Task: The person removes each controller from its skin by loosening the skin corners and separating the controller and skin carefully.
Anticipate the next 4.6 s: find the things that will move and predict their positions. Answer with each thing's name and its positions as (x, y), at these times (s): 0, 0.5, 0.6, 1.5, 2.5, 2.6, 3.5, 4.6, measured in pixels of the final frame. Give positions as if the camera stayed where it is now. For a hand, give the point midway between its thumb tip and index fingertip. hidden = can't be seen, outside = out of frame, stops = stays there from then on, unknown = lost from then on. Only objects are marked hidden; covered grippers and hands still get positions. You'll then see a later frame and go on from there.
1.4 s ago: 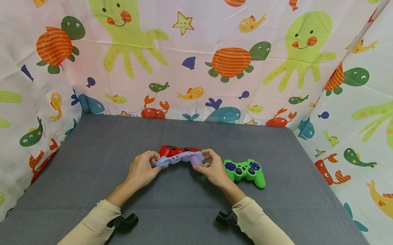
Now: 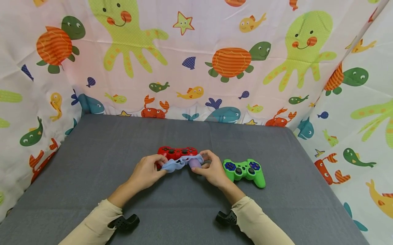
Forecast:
left hand: (169, 167) (172, 166) (172, 165) (164, 153) stops

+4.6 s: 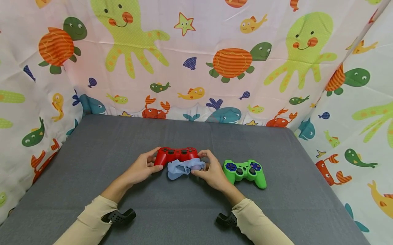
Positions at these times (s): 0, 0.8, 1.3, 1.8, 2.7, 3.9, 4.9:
red game controller: (177, 154) (177, 155) (177, 154) (177, 155) (177, 155) (177, 155) (166, 147)
left hand: (164, 155) (164, 156) (165, 155) (165, 156) (165, 155) (166, 155) (154, 146)

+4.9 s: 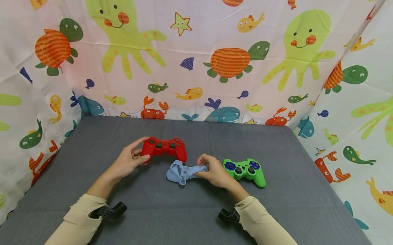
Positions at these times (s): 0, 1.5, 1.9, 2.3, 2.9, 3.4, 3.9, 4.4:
red game controller: (165, 148) (150, 150) stops
translucent light blue controller skin: (185, 173) (185, 171) (185, 171) (185, 172) (183, 173) (184, 165) (182, 162) (182, 161)
left hand: (152, 146) (140, 147) (144, 142) (172, 166) (174, 171) (171, 164) (169, 157) (168, 154)

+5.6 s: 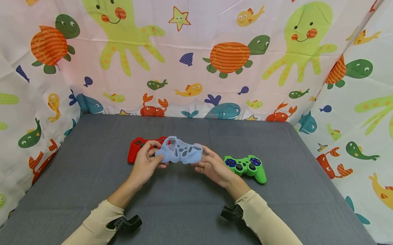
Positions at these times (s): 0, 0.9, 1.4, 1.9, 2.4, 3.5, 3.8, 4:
translucent light blue controller skin: (180, 152) (181, 156) (182, 159) (182, 163) (179, 156) (178, 154) (174, 156) (170, 159)
left hand: (165, 151) (168, 150) (171, 155) (171, 159) (165, 150) (166, 150) (163, 153) (157, 156)
right hand: (198, 150) (203, 155) (201, 154) (200, 148) (198, 150) (197, 153) (194, 154) (190, 157)

